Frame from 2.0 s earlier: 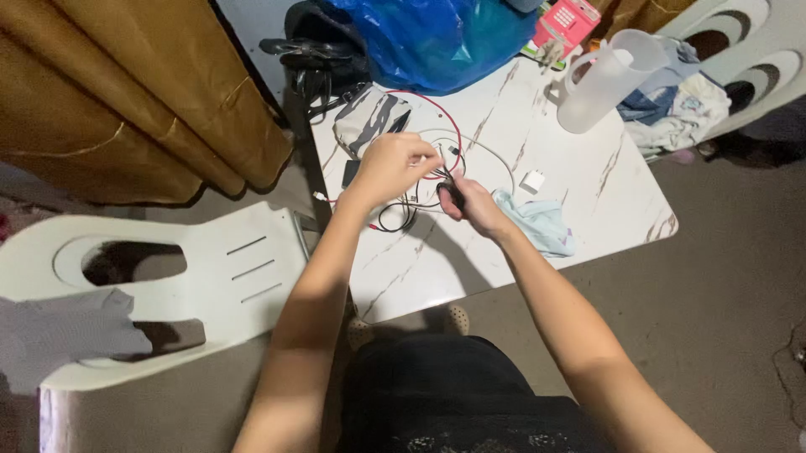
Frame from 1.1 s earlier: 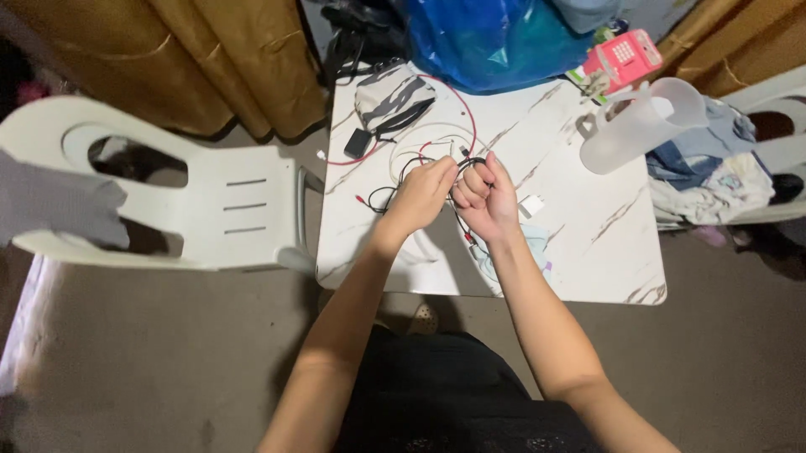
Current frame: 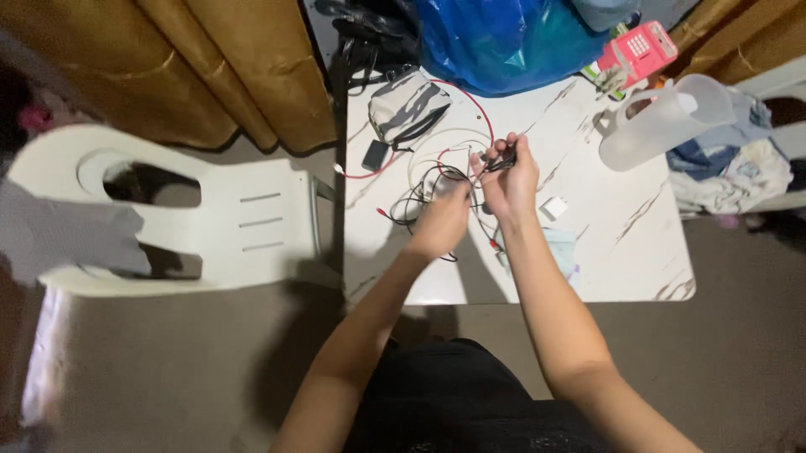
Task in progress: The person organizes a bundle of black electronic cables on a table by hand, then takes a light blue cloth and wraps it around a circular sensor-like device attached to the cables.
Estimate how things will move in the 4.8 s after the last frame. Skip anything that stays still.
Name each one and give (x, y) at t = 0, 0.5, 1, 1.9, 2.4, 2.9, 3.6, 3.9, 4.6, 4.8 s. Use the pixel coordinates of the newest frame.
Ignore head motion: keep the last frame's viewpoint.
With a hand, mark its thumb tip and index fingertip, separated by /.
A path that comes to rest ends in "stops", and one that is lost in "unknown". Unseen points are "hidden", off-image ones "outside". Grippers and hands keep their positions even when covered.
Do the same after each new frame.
coiled black cable: (499, 161) (478, 157) (459, 184) (485, 174) (501, 177) (454, 201) (468, 195) (478, 177) (502, 168) (505, 159)
left hand: (467, 202)/(465, 194) (446, 194)/(447, 196) (448, 156)/(451, 148) (432, 183)/(445, 169) (426, 225)/(442, 211) (448, 193)/(451, 188) (471, 167)/(479, 163) (460, 160)/(468, 153) (453, 215)/(463, 181) (447, 235)/(459, 204)
right hand: (525, 138)/(510, 141) (476, 157)/(468, 165) (478, 158)/(446, 187) (515, 162)/(498, 173) (533, 165)/(510, 163) (457, 173)/(444, 179) (472, 176)/(471, 194) (494, 156)/(483, 176) (529, 141)/(511, 151) (537, 138)/(515, 142)

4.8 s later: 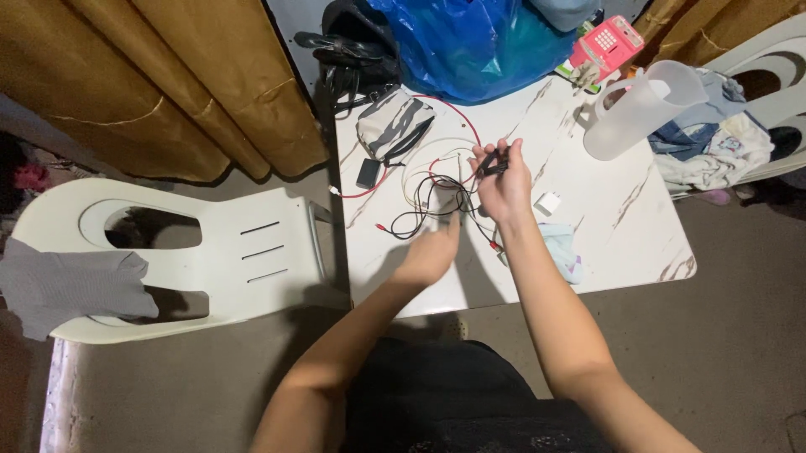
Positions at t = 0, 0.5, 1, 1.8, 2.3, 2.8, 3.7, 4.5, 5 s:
coiled black cable: (492, 164) (463, 172) (440, 206) (428, 175) (448, 172) (443, 188) (442, 189) (426, 192) (431, 193)
left hand: (443, 243)/(453, 212) (448, 228)/(451, 229) (425, 158)/(429, 157) (409, 170)/(419, 157) (421, 209)/(433, 191) (432, 180)/(433, 162) (439, 199)/(440, 187) (415, 178)/(418, 184) (429, 188)/(419, 177)
right hand: (521, 141)/(500, 147) (454, 177)/(456, 183) (445, 191)/(437, 216) (446, 155)/(434, 159) (466, 150)/(452, 156) (463, 161)/(445, 168) (455, 164)/(435, 170) (434, 199)/(440, 168) (441, 187)/(443, 181)

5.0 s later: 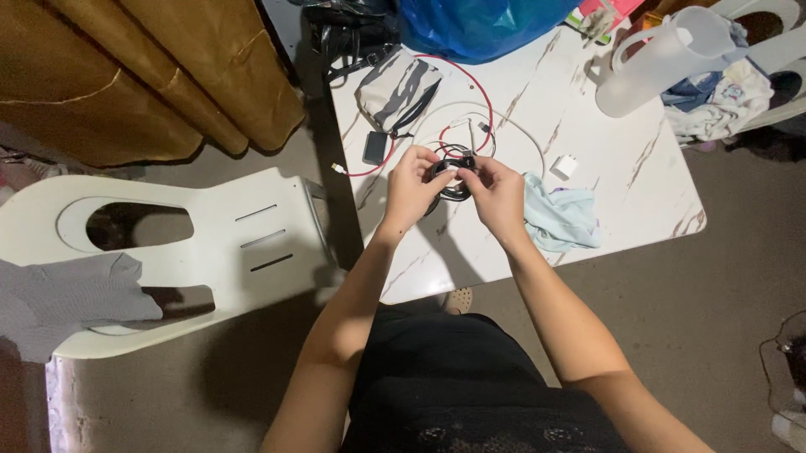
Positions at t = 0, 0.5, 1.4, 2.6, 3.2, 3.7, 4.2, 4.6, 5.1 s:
coiled black cable: (452, 177) (477, 187) (476, 201) (447, 135) (404, 112) hidden hidden hidden hidden
grey camouflage zipper pouch: (398, 92) (398, 92) (398, 92) (393, 80) (392, 86) (387, 88) (382, 88) (382, 89) (378, 99)
left hand: (451, 172)/(438, 160) (469, 177)/(476, 160) (474, 190)/(460, 178) (396, 112)/(389, 89) (389, 105)/(389, 90) (389, 112)/(392, 99) (385, 108)/(388, 96) (380, 116)/(393, 98) (417, 143)/(423, 135)
right hand: (463, 170)/(465, 163) (483, 178)/(480, 174) (487, 197)/(484, 192) (452, 136)/(467, 130) (399, 109)/(412, 105) (397, 113)/(398, 114) (384, 118)/(376, 112) (415, 134)/(410, 128) (504, 233)/(500, 228)

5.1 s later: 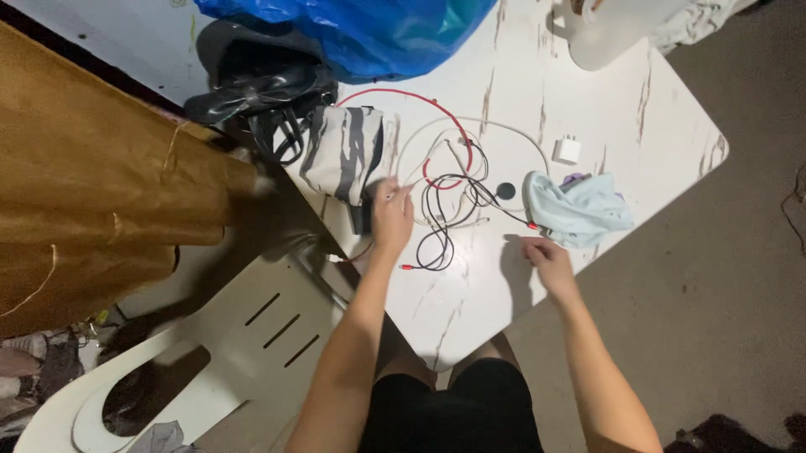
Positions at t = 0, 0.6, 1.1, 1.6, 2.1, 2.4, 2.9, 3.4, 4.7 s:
light blue cloth: (578, 208) (591, 206) (576, 211) (581, 246) (563, 257) (580, 218) (598, 212) (504, 233) (510, 214)
left hand: (410, 197)/(412, 186) (492, 240)/(489, 238) (540, 241)/(533, 235) (568, 244)/(565, 230) (555, 235)/(548, 226) (460, 237)/(457, 233) (445, 248)/(441, 247) (443, 195)/(450, 193) (442, 177)/(448, 167)
right hand: (529, 247)/(522, 241) (573, 220)/(562, 211) (552, 212)/(545, 194) (613, 240)/(626, 231) (586, 247)/(565, 240) (622, 179)/(605, 179) (653, 188)/(622, 178) (513, 221)/(498, 206) (527, 168)/(520, 168)

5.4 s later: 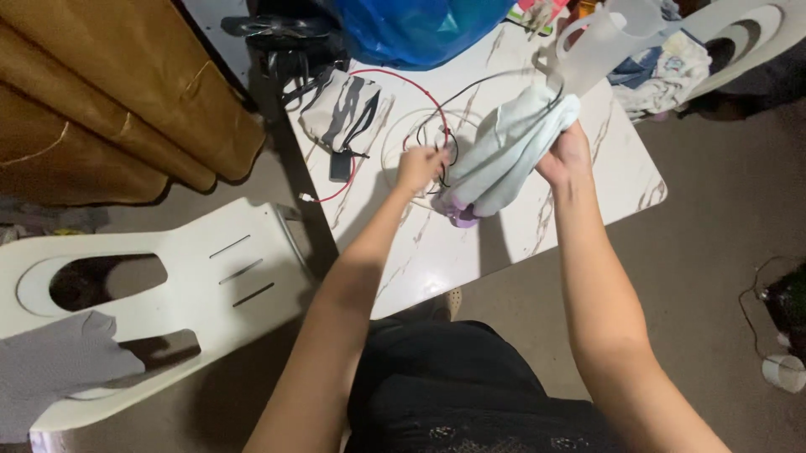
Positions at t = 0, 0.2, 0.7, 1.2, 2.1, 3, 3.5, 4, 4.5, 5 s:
light blue cloth: (506, 154) (520, 172) (458, 201) (446, 212) (430, 216) (426, 224) (466, 216) (466, 216) (446, 227) (440, 228)
black cable with red plugs: (450, 132) (457, 149) (462, 130) (451, 139) (423, 152) (423, 153) (452, 149) (457, 153) (467, 159) (465, 156)
left hand: (446, 153)/(444, 162) (445, 112)/(452, 119) (450, 88)/(455, 92) (430, 112)/(423, 114) (407, 199)/(409, 205) (385, 198)/(395, 193) (446, 187)/(442, 188) (437, 195)/(447, 179) (430, 204)/(417, 193) (432, 211)/(424, 198)
right hand: (560, 102)/(542, 103) (556, 127)/(538, 127) (467, 180)/(445, 180) (452, 187)/(444, 179) (417, 206)/(407, 204) (439, 202)/(434, 208) (484, 204)/(478, 204) (479, 197)/(467, 195) (445, 201)/(438, 202) (437, 203)/(430, 203)

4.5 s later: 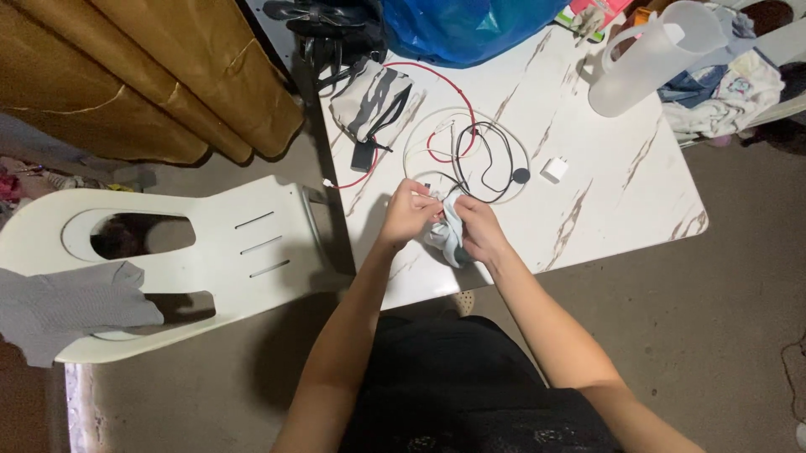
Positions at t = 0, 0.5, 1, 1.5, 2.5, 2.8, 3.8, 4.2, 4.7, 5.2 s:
light blue cloth: (450, 230) (445, 231) (436, 226) (423, 227) (447, 219) (456, 207) (501, 219) (559, 184) (478, 195) (487, 207)
black cable with red plugs: (476, 164) (475, 161) (469, 157) (453, 155) (478, 151) (477, 148) (478, 159) (485, 154) (485, 157) (486, 164)
left hand: (437, 205)/(426, 193) (436, 213)/(430, 198) (424, 206)/(426, 207) (410, 213)/(409, 217) (413, 236)/(414, 239) (414, 236)/(413, 240) (445, 157)/(457, 148) (458, 170)/(461, 168) (461, 193)/(461, 195) (458, 209)/(459, 209)
right hand: (452, 204)/(445, 204) (445, 205)/(438, 204) (439, 201)/(434, 200) (427, 200)/(422, 203) (461, 174)/(463, 176) (463, 162)/(461, 162) (540, 193)/(537, 179) (497, 187)/(496, 173) (477, 201)/(481, 195) (479, 214)/(479, 206)

